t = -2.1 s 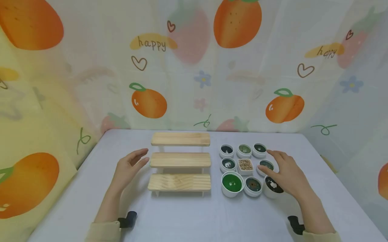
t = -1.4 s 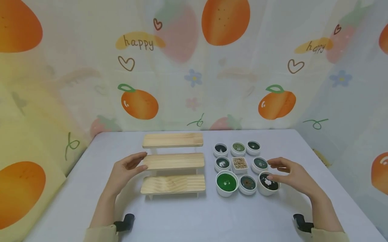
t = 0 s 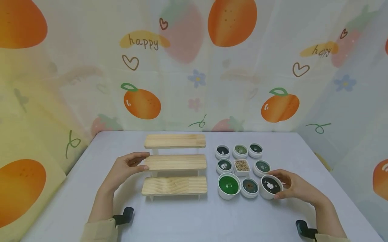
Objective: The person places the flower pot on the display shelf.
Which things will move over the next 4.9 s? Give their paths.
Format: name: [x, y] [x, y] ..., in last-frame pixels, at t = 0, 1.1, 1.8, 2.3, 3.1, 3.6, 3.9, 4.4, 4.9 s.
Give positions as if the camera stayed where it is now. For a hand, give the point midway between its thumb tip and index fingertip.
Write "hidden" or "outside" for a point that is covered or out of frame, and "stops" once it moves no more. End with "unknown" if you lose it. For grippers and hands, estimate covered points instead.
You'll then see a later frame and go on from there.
large white pot with black filling: [271, 187] [265, 166] [230, 145] [209, 139] [180, 133] [163, 133] [160, 132] [158, 132] [157, 132]
right hand: [265, 184] [259, 164] [225, 144] [204, 137] [176, 131] [159, 130] [156, 129] [153, 129] [153, 129]

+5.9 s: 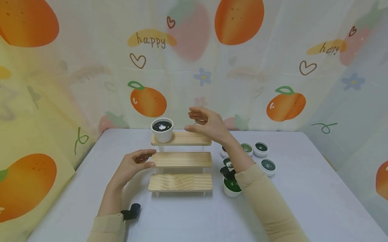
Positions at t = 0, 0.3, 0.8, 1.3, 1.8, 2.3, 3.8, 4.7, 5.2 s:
small round white pot with teal and brown filling: [255, 185] [255, 185] [255, 185] [255, 185] [255, 185] [255, 185] [256, 186] [257, 183] [261, 178]
right hand: [184, 118] [203, 122] [230, 144] [245, 157] [253, 171] [253, 178] [250, 183] [251, 182] [254, 177]

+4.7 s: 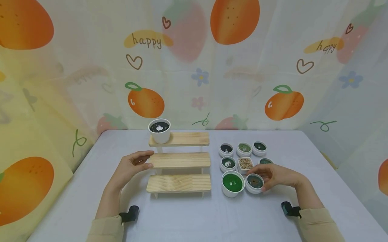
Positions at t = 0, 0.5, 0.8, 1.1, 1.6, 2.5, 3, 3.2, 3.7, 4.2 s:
small round white pot with teal and brown filling: [255, 184] [258, 178] [256, 175] [252, 168] [241, 156] [227, 137] [213, 132] [207, 132] [191, 131] [184, 131]
right hand: [249, 181] [253, 176] [252, 172] [248, 166] [236, 155] [222, 135] [209, 131] [202, 130] [188, 129] [180, 129]

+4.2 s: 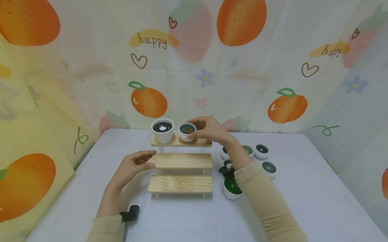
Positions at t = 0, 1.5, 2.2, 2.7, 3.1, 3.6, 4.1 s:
right hand: [184, 130] [182, 129] [205, 130] [219, 141] [224, 157] [229, 169] [229, 176]

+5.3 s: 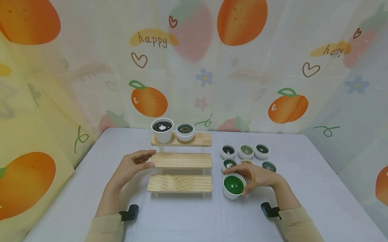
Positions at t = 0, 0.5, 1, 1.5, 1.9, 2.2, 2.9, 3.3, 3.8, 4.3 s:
large white pot with bright green filling: [234, 186] [234, 186] [234, 184] [234, 178] [234, 170] [232, 160] [221, 140] [217, 137] [212, 130] [207, 130]
right hand: [230, 182] [230, 181] [230, 179] [230, 172] [230, 164] [229, 153] [217, 134] [214, 131] [208, 124] [203, 124]

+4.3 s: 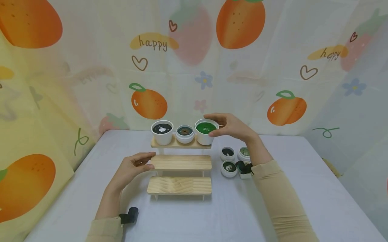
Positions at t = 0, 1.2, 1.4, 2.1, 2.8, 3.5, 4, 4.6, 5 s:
right hand: [203, 126] [202, 125] [203, 125] [217, 131] [233, 136] [257, 149] [263, 155] [262, 165] [262, 166]

